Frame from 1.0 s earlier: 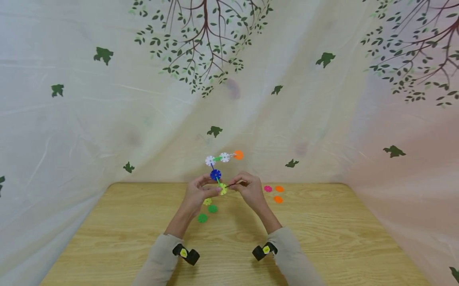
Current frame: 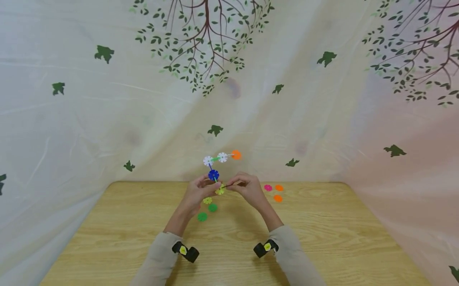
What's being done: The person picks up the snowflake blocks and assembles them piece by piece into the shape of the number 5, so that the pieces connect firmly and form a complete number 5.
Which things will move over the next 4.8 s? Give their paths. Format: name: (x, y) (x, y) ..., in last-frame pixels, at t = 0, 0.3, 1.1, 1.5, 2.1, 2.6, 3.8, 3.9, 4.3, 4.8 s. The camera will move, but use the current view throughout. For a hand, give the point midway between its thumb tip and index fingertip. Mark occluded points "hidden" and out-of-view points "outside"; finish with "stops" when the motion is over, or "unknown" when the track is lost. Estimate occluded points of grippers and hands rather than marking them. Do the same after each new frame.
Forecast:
multicolored snowflake block chain: (214, 175) (210, 174) (204, 171) (204, 171) (205, 173) (206, 173) (209, 172) stops
brown snowflake block: (227, 186) (223, 185) (214, 184) (215, 184) (218, 184) stops
green snowflake block: (213, 208) (213, 208) (213, 208) (211, 207) (223, 202) (230, 184) stops
left hand: (220, 181) (217, 180) (209, 177) (210, 178) (211, 179) (213, 179) (214, 180) stops
right hand: (227, 186) (227, 184) (217, 205) (213, 206) (224, 200) (231, 182) stops

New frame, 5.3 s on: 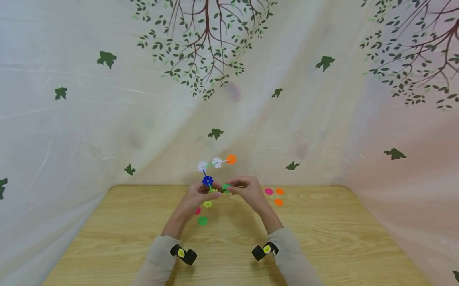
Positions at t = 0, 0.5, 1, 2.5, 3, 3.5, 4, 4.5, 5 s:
multicolored snowflake block chain: (208, 181) (205, 183) (204, 177) (196, 167) (195, 168) (195, 172) stops
brown snowflake block: (219, 191) (219, 190) (216, 188) (207, 181) (206, 181) (209, 182) stops
green snowflake block: (226, 188) (225, 188) (222, 186) (214, 180) stops
green snowflake block: (203, 221) (203, 221) (203, 221) (203, 221) (203, 221) (205, 224) (214, 223) (225, 184) (223, 182)
left hand: (222, 190) (222, 190) (218, 186) (204, 174) (204, 175) (205, 177) (208, 178) stops
right hand: (227, 186) (226, 186) (224, 185) (213, 206) (204, 221) (207, 226) (214, 223) (226, 184) (228, 182)

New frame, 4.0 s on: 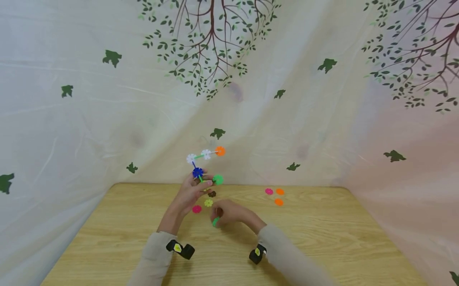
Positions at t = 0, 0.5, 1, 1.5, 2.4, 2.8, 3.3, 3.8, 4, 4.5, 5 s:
multicolored snowflake block chain: (198, 172) (197, 173) (197, 174) (197, 176) (193, 181) (193, 181) (196, 180) (195, 179) stops
green snowflake block: (215, 222) (227, 183) (225, 181) (226, 180) (221, 185) (221, 185) (224, 180) (224, 179) (223, 179) (222, 185) (220, 184)
left hand: (209, 177) (210, 177) (212, 178) (215, 180) (214, 181) (215, 181) (218, 180) (220, 179) (217, 178) (216, 182) (214, 183)
right hand: (215, 222) (228, 183) (230, 181) (230, 181) (224, 185) (223, 186) (227, 182) (227, 180) (226, 180) (225, 187) (247, 189)

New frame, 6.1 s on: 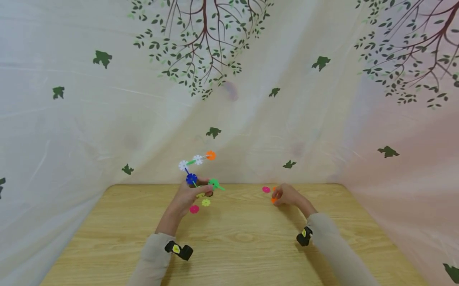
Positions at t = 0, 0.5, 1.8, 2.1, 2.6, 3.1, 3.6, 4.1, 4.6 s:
multicolored snowflake block chain: (191, 180) (187, 177) (184, 175) stops
green snowflake block: (214, 184) (210, 180) (207, 177) stops
green snowflake block: (221, 188) (218, 182) (215, 180) stops
orange snowflake block: (274, 200) (269, 203) (223, 182) stops
left hand: (213, 185) (209, 181) (205, 178) stops
right hand: (275, 202) (269, 200) (225, 180) (224, 179) stops

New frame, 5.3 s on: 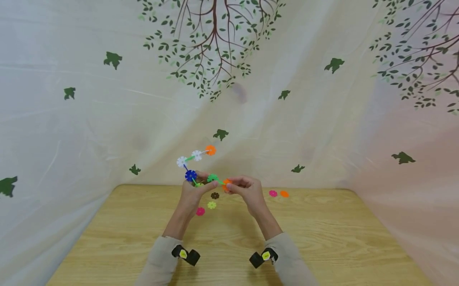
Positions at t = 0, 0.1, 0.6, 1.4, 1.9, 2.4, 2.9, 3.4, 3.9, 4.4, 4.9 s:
multicolored snowflake block chain: (191, 176) (192, 176) (193, 177) (194, 214) (202, 220) (203, 224) stops
green snowflake block: (212, 178) (213, 178) (217, 179) (213, 204) (217, 208) stops
green snowflake block: (220, 182) (220, 182) (224, 182) (220, 201) hidden hidden hidden hidden hidden hidden hidden
orange snowflake block: (227, 185) (227, 185) (230, 183) (226, 198) (228, 199) (226, 197) stops
left hand: (215, 180) (215, 180) (206, 171) (217, 181) (226, 199) (226, 199) (223, 196) stops
right hand: (228, 183) (228, 182) (231, 181) (226, 196) (228, 197) (226, 197) (236, 191) (269, 185) (283, 192) (283, 194) (283, 199)

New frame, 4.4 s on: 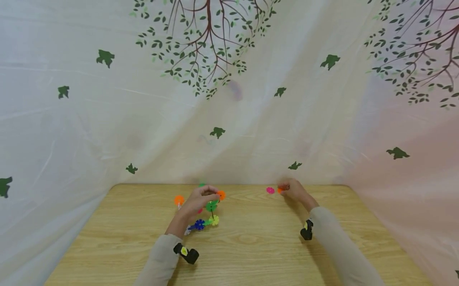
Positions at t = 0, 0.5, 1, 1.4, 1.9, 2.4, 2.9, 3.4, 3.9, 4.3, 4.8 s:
orange snowflake block: (280, 191) (280, 197) (258, 191) (230, 186) (226, 189) stops
right hand: (280, 190) (281, 196) (258, 190) (232, 187) (229, 190) stops

